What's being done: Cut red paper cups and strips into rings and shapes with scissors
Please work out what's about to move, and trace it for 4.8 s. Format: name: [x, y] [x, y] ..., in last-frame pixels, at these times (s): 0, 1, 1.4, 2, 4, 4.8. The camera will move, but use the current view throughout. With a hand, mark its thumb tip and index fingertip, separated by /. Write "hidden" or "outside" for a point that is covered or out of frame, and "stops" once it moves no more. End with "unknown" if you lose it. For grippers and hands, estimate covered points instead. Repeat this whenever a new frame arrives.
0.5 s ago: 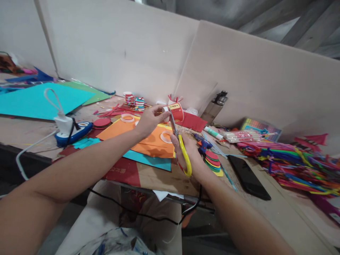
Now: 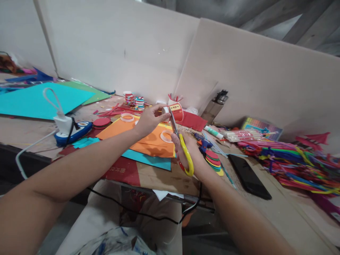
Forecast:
yellow and red handled scissors: [180, 137] [179, 137] [179, 136] [178, 136] hidden [189, 132]
red paper cup with gold print: [176, 113] [176, 112] [175, 110] [176, 110] [169, 130] [168, 129]
white paper cup bottom: [166, 110] [166, 110] [165, 108] [165, 109] [164, 121] [142, 125]
left hand: [172, 115]/[172, 108] [172, 115]/[172, 108] [171, 111]/[172, 110] [172, 114]/[173, 108] [168, 126]/[167, 121] [170, 137]/[174, 127]

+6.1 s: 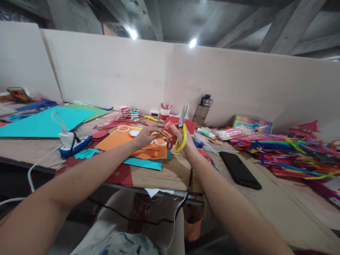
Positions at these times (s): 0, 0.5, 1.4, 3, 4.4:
yellow and red handled scissors: [182, 127] [176, 129] [180, 127] hidden [169, 135]
red paper cup with gold print: [168, 131] [168, 130] [161, 125] [146, 115] [146, 113]
left hand: [166, 136]/[166, 135] [164, 132]/[164, 134] [158, 126]/[158, 125] [144, 113]/[145, 118] [149, 118]/[145, 120]
right hand: [171, 125]/[175, 126] [162, 135]/[171, 126] [169, 128]/[174, 127] unknown

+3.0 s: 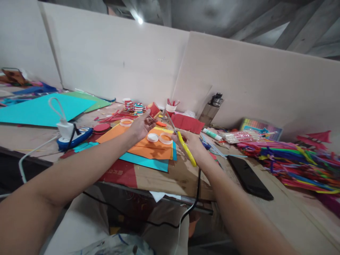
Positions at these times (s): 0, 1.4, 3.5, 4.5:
yellow and red handled scissors: hidden [178, 135] hidden [198, 127]
red paper cup with gold print: [154, 110] [154, 108] [155, 114] [167, 122]
left hand: [151, 108]/[153, 114] [157, 114]/[152, 116] [155, 110]/[154, 116] [167, 121]/[161, 125]

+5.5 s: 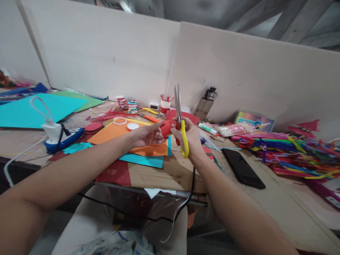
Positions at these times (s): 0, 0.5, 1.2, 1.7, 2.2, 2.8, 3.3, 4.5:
yellow and red handled scissors: [181, 124] [183, 123] [187, 121] [187, 120] [183, 121] [185, 120] [184, 121] [189, 120]
red paper cup with gold print: [166, 128] [165, 124] [164, 123] [163, 118] [162, 118] [166, 123] [166, 122] [161, 122]
left hand: [164, 122]/[167, 130] [164, 121]/[164, 126] [161, 119]/[165, 124] [158, 114]/[165, 121] [165, 127]/[162, 111] [165, 129]/[164, 114] [162, 129]/[160, 115] [162, 122]/[154, 129]
right hand: [168, 129]/[173, 120] [170, 126]/[174, 119] [174, 125]/[180, 115] [173, 122]/[179, 118] [173, 122]/[176, 119] [170, 124]/[177, 118] [168, 129]/[175, 120] [174, 125]/[181, 117]

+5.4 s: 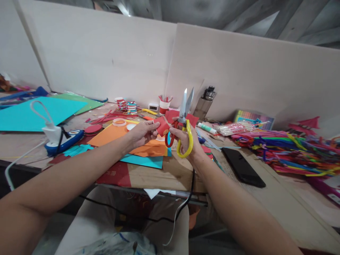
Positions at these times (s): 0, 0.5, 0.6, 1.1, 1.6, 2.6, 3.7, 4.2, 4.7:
yellow and red handled scissors: [184, 123] [185, 121] [185, 121] [189, 121] [185, 122] [168, 129] [174, 129] [171, 125] [173, 125]
red paper cup with gold print: [162, 126] [162, 126] [163, 126] [162, 120] [168, 123] [144, 110] [148, 113] [163, 127] [165, 129]
left hand: [163, 123]/[159, 126] [162, 129]/[162, 129] [162, 128]/[162, 130] [163, 125]/[162, 126] [167, 129]/[165, 134] [144, 105]/[142, 114] [143, 106]/[145, 116] [165, 122]/[155, 131] [166, 131]/[158, 136]
right hand: [169, 128]/[174, 119] [169, 128]/[175, 118] [169, 128]/[176, 118] [174, 122]/[184, 117] [168, 124]/[178, 120] [160, 133]/[163, 134] [162, 130]/[167, 130] [158, 135]/[169, 119] [159, 134]/[170, 119]

